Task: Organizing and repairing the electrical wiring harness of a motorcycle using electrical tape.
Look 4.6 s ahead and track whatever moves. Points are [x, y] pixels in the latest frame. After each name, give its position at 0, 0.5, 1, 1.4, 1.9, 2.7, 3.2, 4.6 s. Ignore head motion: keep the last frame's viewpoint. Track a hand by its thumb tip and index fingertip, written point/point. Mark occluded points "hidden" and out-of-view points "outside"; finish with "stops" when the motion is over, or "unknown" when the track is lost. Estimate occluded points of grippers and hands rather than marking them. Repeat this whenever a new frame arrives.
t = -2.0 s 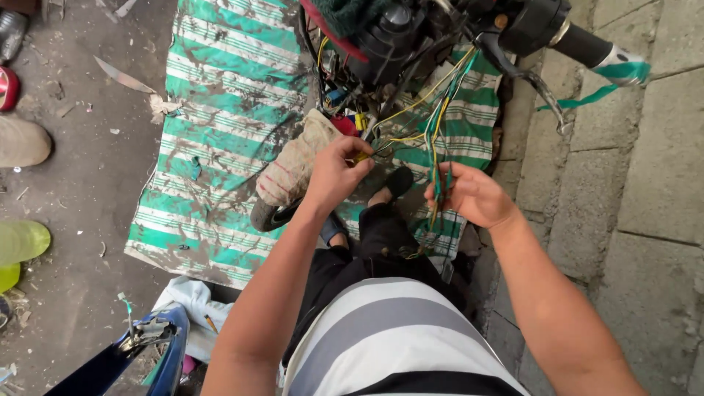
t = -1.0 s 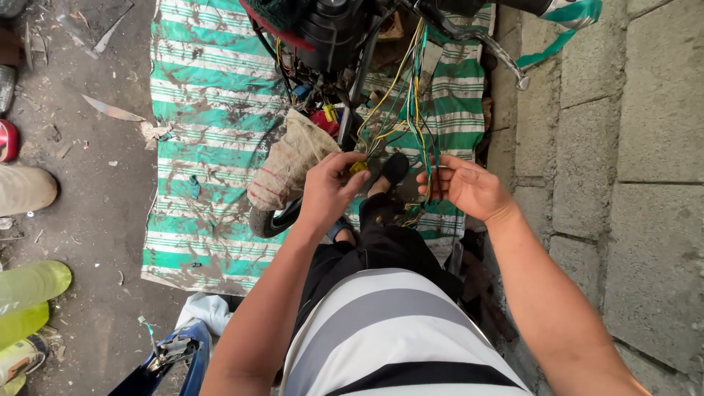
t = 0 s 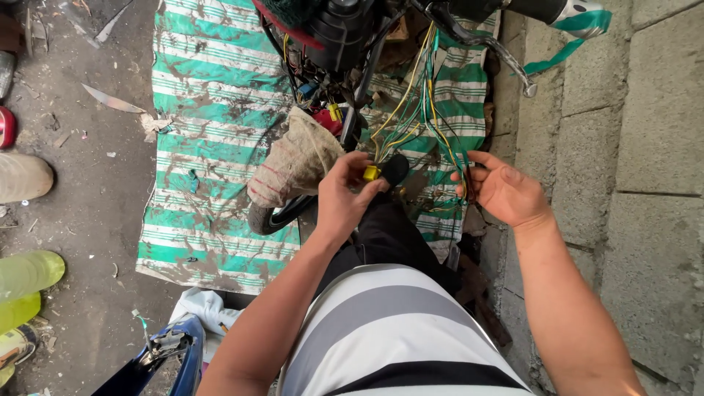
left hand: [382, 181]/[366, 156] [394, 185]/[384, 169] [401, 188]/[389, 168] [403, 190]/[392, 168] [390, 172]/[388, 162] [377, 174]/[383, 159] [363, 160]/[375, 153] [380, 162]/[380, 158]
right hand: [507, 171]/[467, 152] [512, 172]/[471, 154] [503, 176]/[472, 155] [498, 178]/[468, 157] [496, 182]/[465, 161] [488, 185]/[455, 162] [476, 199]/[447, 168] [439, 174]/[436, 160]

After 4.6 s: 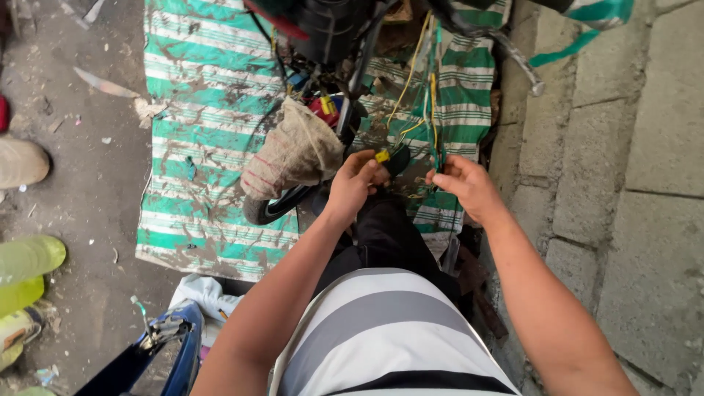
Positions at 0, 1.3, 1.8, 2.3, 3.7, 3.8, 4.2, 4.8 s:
green and yellow wiring harness: [429, 119] [419, 83] [414, 76] [418, 74] [405, 34] stops
beige cloth with red stripes: [293, 152] [282, 150] [282, 150] [279, 145] [271, 112] stops
left hand: [370, 163]/[371, 157] [337, 161]/[341, 147] [332, 148]/[333, 148] [340, 145]/[341, 152] [319, 102]/[328, 97] stops
right hand: [432, 177]/[430, 160] [395, 119]/[394, 111] [380, 106]/[382, 109] [384, 109]/[406, 99] [349, 101]/[355, 84] [332, 106]/[336, 91] [326, 94]/[325, 91] [333, 95]/[331, 94]

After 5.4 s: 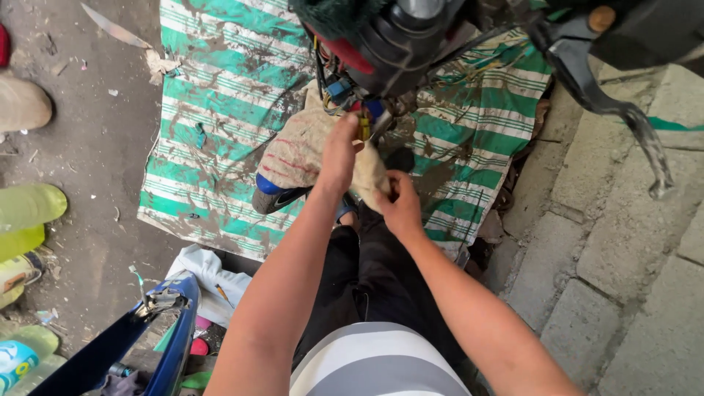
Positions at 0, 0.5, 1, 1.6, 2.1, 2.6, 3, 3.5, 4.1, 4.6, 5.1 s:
green and yellow wiring harness: [484, 64] [484, 64] [484, 64] [484, 64] [484, 64] [489, 87] [493, 103] [497, 120] [536, 134] [509, 144] [498, 128]
beige cloth with red stripes: [313, 152] [334, 175] [316, 153] stops
left hand: [352, 114]/[364, 113] [348, 113]/[356, 119] [299, 243]/[304, 261] [341, 192]/[349, 188] [320, 219]/[310, 211] [293, 254]/[285, 255] [394, 205]/[380, 198] [384, 270]/[371, 271] [410, 224]/[396, 219] [300, 295]/[297, 291] [246, 307]/[246, 302]
right hand: [377, 190]/[386, 172] [381, 223]/[386, 202] [420, 257]/[429, 268] [373, 193]/[369, 171] [443, 303]/[427, 289] [509, 285]/[505, 287] [500, 138]/[512, 104] [500, 133]/[472, 123] [507, 143]/[502, 125] [477, 144]/[477, 131] [472, 128]/[470, 124]

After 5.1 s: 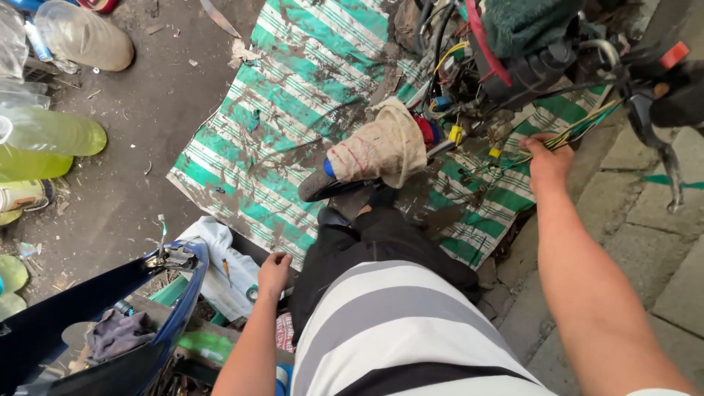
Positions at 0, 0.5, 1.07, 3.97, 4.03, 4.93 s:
green and yellow wiring harness: [550, 143] [530, 126] hidden hidden hidden hidden
left hand: [291, 253]/[285, 253] [242, 229]/[241, 230] [14, 91]/[26, 98] unknown
right hand: [529, 140]/[529, 136] [525, 140]/[552, 150] [335, 123]/[356, 137] [427, 88]/[412, 102] [428, 92]/[416, 99] [442, 105]/[439, 108]

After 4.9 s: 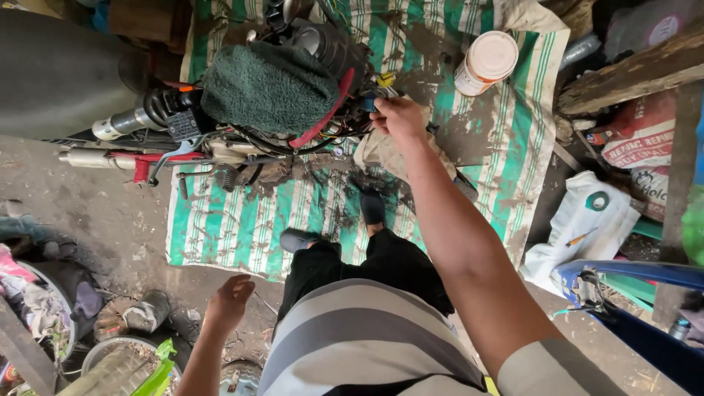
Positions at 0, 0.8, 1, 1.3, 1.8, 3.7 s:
left hand: [251, 281]/[251, 276] [267, 284]/[265, 280] [272, 278]/[271, 272] [229, 252]/[230, 246] [105, 46]/[120, 51] unknown
right hand: [375, 100]/[374, 100] [364, 156]/[363, 131] [372, 168]/[375, 136] [363, 243]/[361, 235] [354, 235]/[357, 230] [365, 156]/[378, 147]

